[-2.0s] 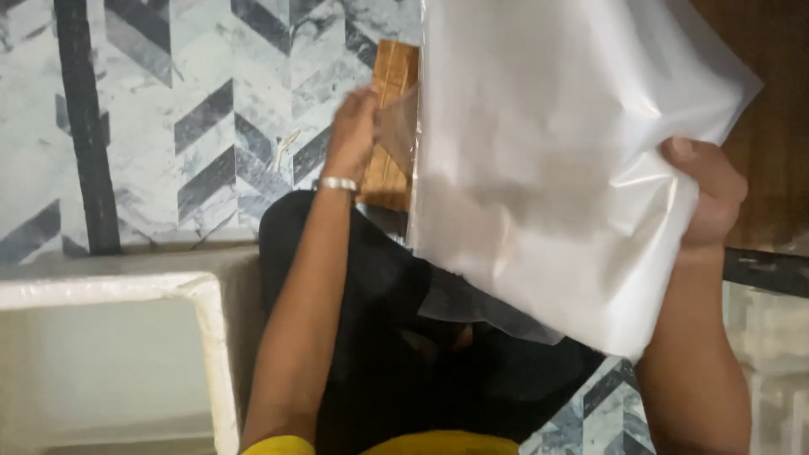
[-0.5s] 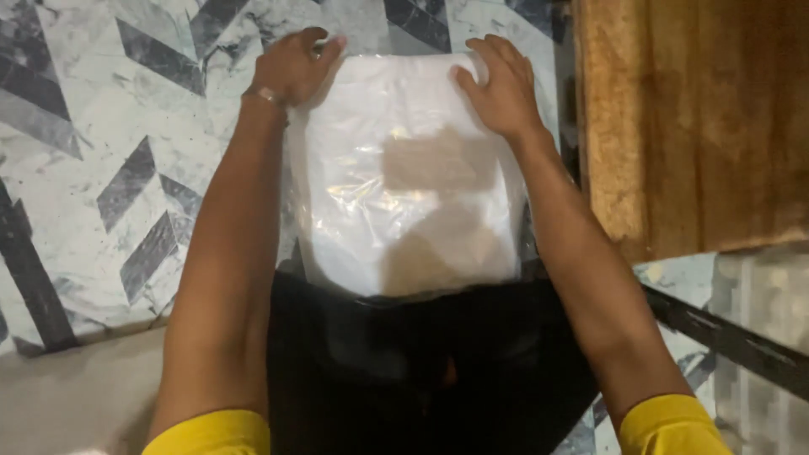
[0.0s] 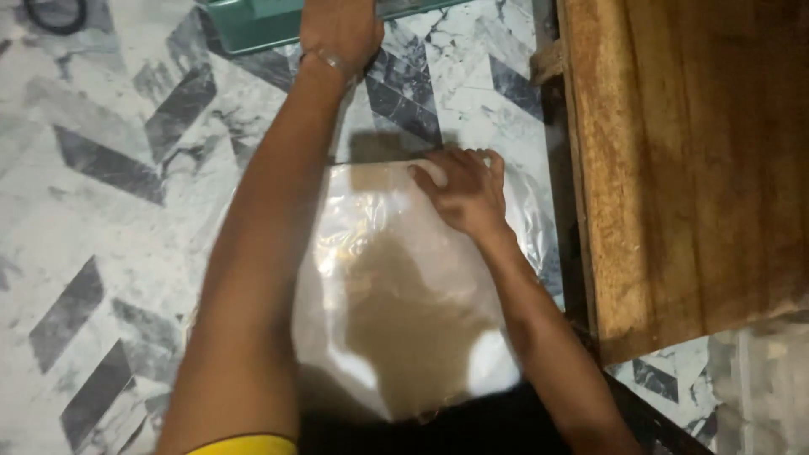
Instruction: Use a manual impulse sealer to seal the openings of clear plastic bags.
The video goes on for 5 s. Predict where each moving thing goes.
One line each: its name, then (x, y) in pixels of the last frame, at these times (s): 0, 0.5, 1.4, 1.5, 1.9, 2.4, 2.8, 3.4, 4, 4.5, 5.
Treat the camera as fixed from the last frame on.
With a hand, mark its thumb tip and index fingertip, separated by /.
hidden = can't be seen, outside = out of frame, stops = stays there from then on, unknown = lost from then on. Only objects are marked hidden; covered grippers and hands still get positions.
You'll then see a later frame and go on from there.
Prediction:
green impulse sealer: (348, 13) (339, 35) (398, 129) (393, 140) (377, 132) (377, 132) (377, 132) (377, 132) (377, 132) (391, 157) (384, 143)
clear plastic bag: hidden hidden hidden hidden (387, 270) (384, 281) (385, 299) (391, 287) (389, 274) stops
left hand: (369, 30)/(363, 10) (375, 51)/(352, 18) (411, 156)/(382, 121) (414, 154)/(386, 112) (371, 249)/(347, 186) (289, 235)/(255, 200) (272, 237)/(242, 225) (319, 236)/(290, 207) (377, 252)/(355, 208) (383, 257)/(358, 209) (382, 260)/(356, 212)
right hand: (415, 174)/(428, 160) (414, 181)/(426, 167) (491, 211)/(520, 179) (491, 209)/(519, 179) (473, 255)/(513, 219) (486, 293)/(486, 271) (494, 292)/(498, 277) (494, 284)/(498, 265) (442, 292)/(461, 249) (585, 179)/(627, 132) (541, 200)/(537, 119)

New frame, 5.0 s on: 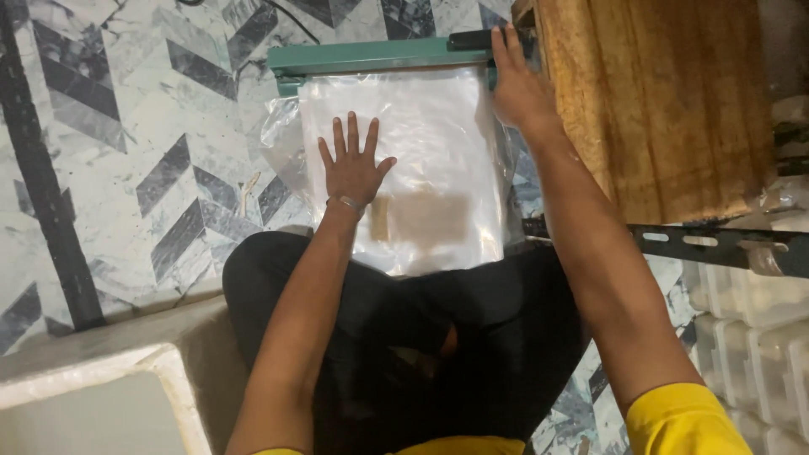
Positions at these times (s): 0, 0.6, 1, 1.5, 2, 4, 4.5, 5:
green impulse sealer: (392, 57) (389, 57) (393, 58) (395, 35) (385, 46) stops
clear plastic bag: (402, 171) (400, 162) (399, 162) (406, 155) (415, 152) hidden (438, 296) (102, 148)
left hand: (394, 160)/(374, 121) (365, 164)/(340, 132) (352, 164)/(319, 135) (342, 142)/(332, 143) (365, 137)/(365, 144) (380, 190)/(372, 169) (377, 226)/(386, 206) (388, 202)/(380, 192)
right hand: (509, 93)/(498, 25) (481, 90)/(501, 29) (484, 90)/(503, 27) (480, 70)/(510, 0) (485, 178)/(498, 162) unknown

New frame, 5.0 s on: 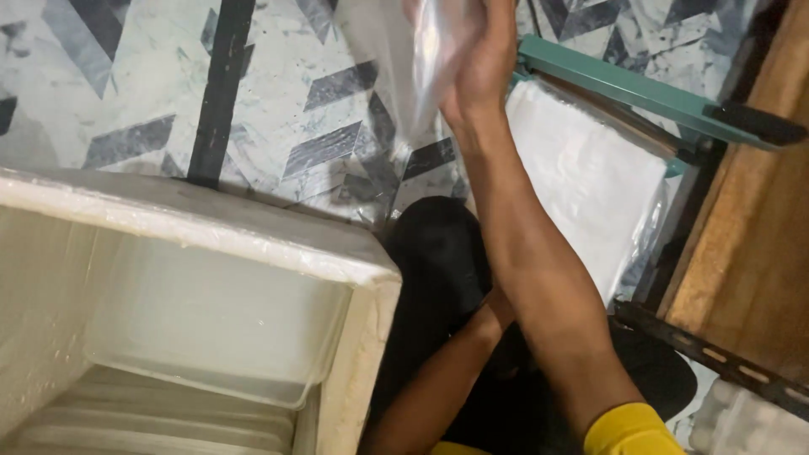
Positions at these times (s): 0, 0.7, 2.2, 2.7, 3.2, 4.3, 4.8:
clear plastic bag: (411, 63) (338, 121) (348, 117) stops
clear plastic bag: (582, 187) (582, 187) (573, 216) (583, 208) (604, 209) (566, 202) (568, 199)
left hand: (541, 239)/(534, 224) (506, 237)/(498, 219) (542, 171)/(557, 142) (530, 153)/(506, 129) (533, 128)/(525, 127) (569, 176)/(570, 135) (567, 172)/(566, 131)
right hand: outside (410, 135)/(422, 134) (604, 231)/(618, 212) (623, 237)/(648, 215) (644, 240)/(673, 220) (608, 198)/(635, 181) (625, 191)/(650, 174)

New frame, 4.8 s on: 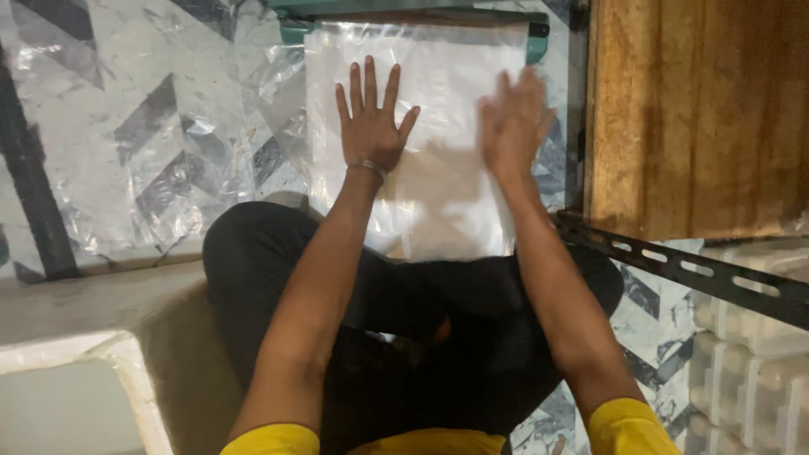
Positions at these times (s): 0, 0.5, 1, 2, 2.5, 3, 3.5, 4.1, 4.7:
clear plastic bag: (417, 139) (413, 144) (412, 150) (413, 151) (442, 147) (179, 141) (141, 154) (163, 153) (166, 156)
left hand: (417, 108)/(395, 65) (416, 110)/(393, 68) (412, 113)/(391, 70) (336, 101)/(325, 90) (390, 92)/(390, 84) (56, 38)/(59, 51) (66, 136)/(28, 113) (153, 151)/(103, 111) (377, 129)/(373, 95)
right hand: (489, 102)/(510, 71) (557, 47)/outside (555, 69)/(556, 2) (551, 60)/outside (498, 144)/(536, 119) (325, 159)/(338, 106) (248, 206)/(226, 172) (276, 177)/(255, 140) (471, 166)/(503, 142)

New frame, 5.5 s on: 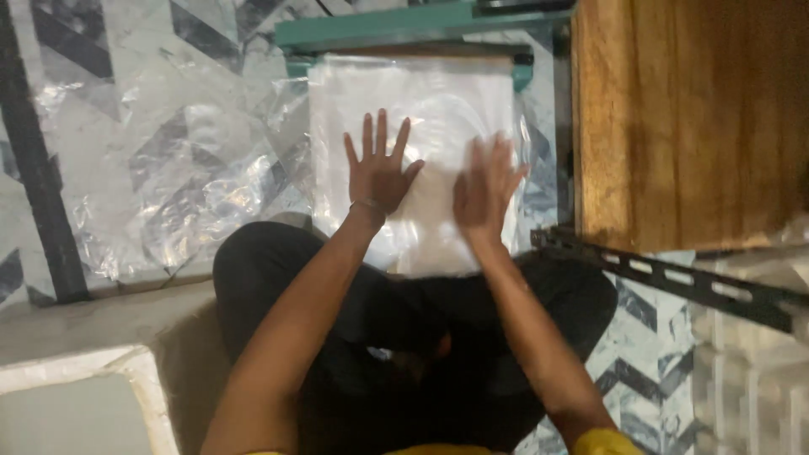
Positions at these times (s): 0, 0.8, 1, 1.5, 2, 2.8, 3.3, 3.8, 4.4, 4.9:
green impulse sealer: (415, 33) (415, 33) (415, 33) (394, 50) (401, 48) (405, 43) (397, 44) stops
clear plastic bag: (412, 163) (406, 157) (408, 157) (402, 156) (404, 161) (403, 160) (410, 168) (362, 162) (165, 175) (150, 183)
left hand: (418, 163)/(404, 118) (423, 173)/(417, 132) (421, 171)/(412, 129) (417, 174)/(409, 132) (416, 174)/(409, 132) (340, 142)/(311, 107) (347, 133)/(342, 134) (269, 81)/(266, 45) (76, 180)/(61, 149) (40, 182)/(36, 170)
right hand: (471, 175)/(484, 141) (421, 193)/(436, 156) (444, 168)/(453, 134) (532, 72)/(523, 15) (521, 100)/(521, 31) (527, 100)/(524, 30) (517, 127)/(539, 84) (427, 182)/(471, 145) (307, 199)/(304, 164) (335, 219)/(331, 189)

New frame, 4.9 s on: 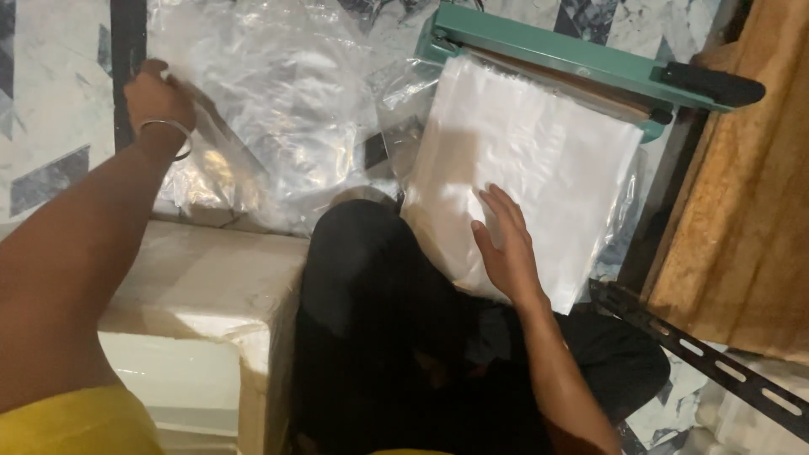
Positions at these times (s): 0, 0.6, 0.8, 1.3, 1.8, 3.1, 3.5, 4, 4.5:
green impulse sealer: (566, 61) (566, 61) (566, 61) (566, 61) (566, 61) (566, 61) (566, 61) (566, 61) (589, 58)
clear plastic bag: (263, 111) (267, 105) (261, 105) (251, 93) (263, 106) stops
clear plastic bag: (521, 179) (521, 179) (521, 179) (521, 179) (521, 179) (551, 185) (551, 186) (547, 183) (544, 186)
left hand: (172, 82)/(169, 68) (281, 131)/(258, 63) (282, 125)/(249, 59) (253, 85)/(218, 71) (504, 176)/(513, 120) (538, 194)/(541, 143) (542, 183)/(542, 130) stops
right hand: (475, 227)/(481, 194) (495, 255)/(502, 224) (497, 251)/(504, 220) (547, 223)/(606, 201) (567, 229)/(596, 213) (644, 194)/(636, 190) (643, 188)/(642, 196) (686, 172)/(718, 151) (742, 139)/(801, 84)

